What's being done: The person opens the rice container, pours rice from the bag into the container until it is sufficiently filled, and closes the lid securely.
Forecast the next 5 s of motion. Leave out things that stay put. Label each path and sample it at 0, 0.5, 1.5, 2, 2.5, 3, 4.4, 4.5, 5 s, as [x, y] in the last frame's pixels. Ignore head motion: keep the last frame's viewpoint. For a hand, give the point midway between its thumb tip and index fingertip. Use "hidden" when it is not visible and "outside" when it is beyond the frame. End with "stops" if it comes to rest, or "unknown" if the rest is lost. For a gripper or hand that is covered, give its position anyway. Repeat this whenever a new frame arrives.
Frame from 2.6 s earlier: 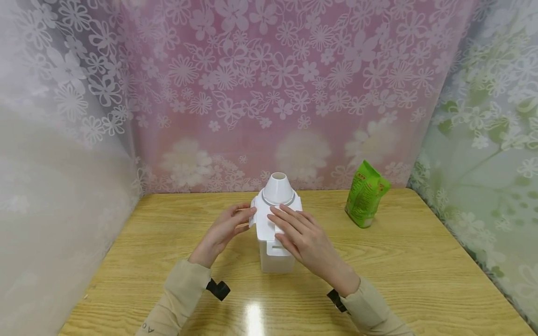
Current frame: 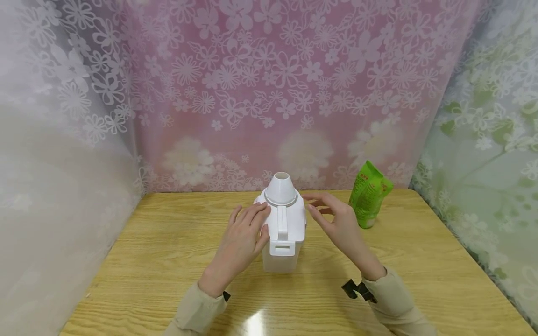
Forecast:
right hand: [311, 203] [313, 206] [307, 212] [305, 212] [305, 211] [308, 205] [300, 219] stops

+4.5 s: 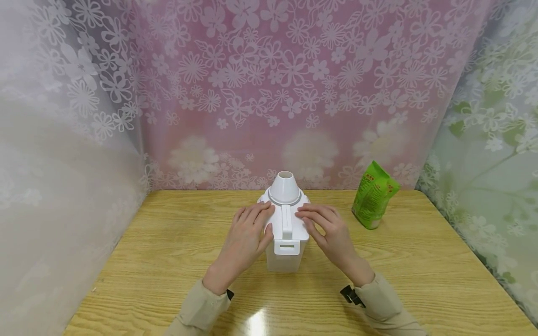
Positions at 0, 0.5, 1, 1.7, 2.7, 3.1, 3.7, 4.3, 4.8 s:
white container lid with cone-shaped cup: [285, 211] [285, 211] [285, 211] [286, 212] [285, 212] [286, 212] [277, 201] [257, 199] [240, 197]
left hand: [278, 216] [278, 216] [279, 216] [288, 210] [292, 221] [292, 221] [274, 212] [253, 213] [237, 211]
right hand: [305, 218] [305, 218] [304, 217] [305, 218] [306, 218] [308, 215] [321, 206] [311, 215] [311, 215]

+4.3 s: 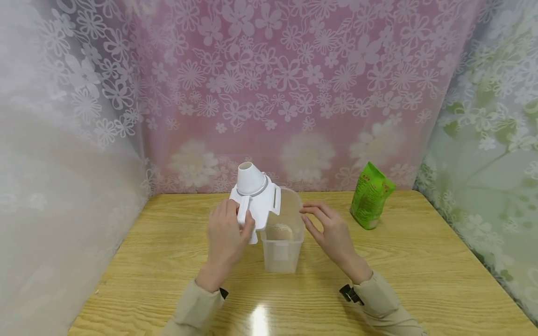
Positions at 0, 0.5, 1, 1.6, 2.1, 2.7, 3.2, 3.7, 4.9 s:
white container lid with cone-shaped cup: [253, 200] [237, 198] [227, 207] [225, 220] [224, 222] [223, 224] stops
left hand: [250, 213] [235, 212] [226, 219] [224, 229] [223, 234] [222, 238] [230, 218] [261, 208] [270, 213]

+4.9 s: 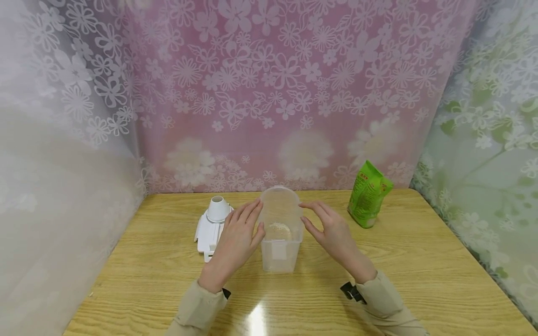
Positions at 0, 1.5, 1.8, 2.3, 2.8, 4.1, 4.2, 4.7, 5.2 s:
green rice bag: [368, 195] [368, 195] [368, 194] [368, 195] [366, 199] [363, 203] [361, 204] [353, 216] [347, 221]
right hand: [306, 212] [389, 182] [380, 190] [377, 193] [372, 199] [367, 204] [367, 205] [357, 216] [352, 222]

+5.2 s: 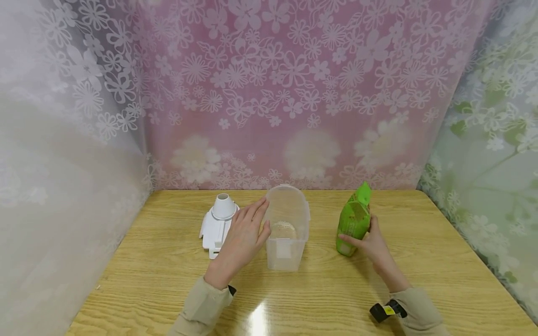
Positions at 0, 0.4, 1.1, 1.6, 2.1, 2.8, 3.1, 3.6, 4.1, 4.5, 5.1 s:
green rice bag: [354, 221] [353, 221] [341, 217] [342, 216] [349, 207] [342, 187] [335, 188] [328, 193] [326, 194] [322, 200] [318, 197]
right hand: [358, 223] [355, 223] [342, 223] [342, 222] [349, 213] [341, 195] [337, 192] [336, 196] [336, 197] [334, 202] [337, 202]

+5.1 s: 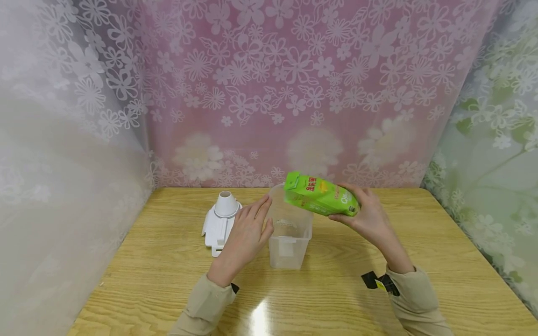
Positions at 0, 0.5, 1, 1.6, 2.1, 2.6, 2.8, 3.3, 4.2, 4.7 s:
right hand: [340, 201] [338, 198] [338, 199] [333, 198] [333, 199] [330, 197] [330, 197] [328, 199] stops

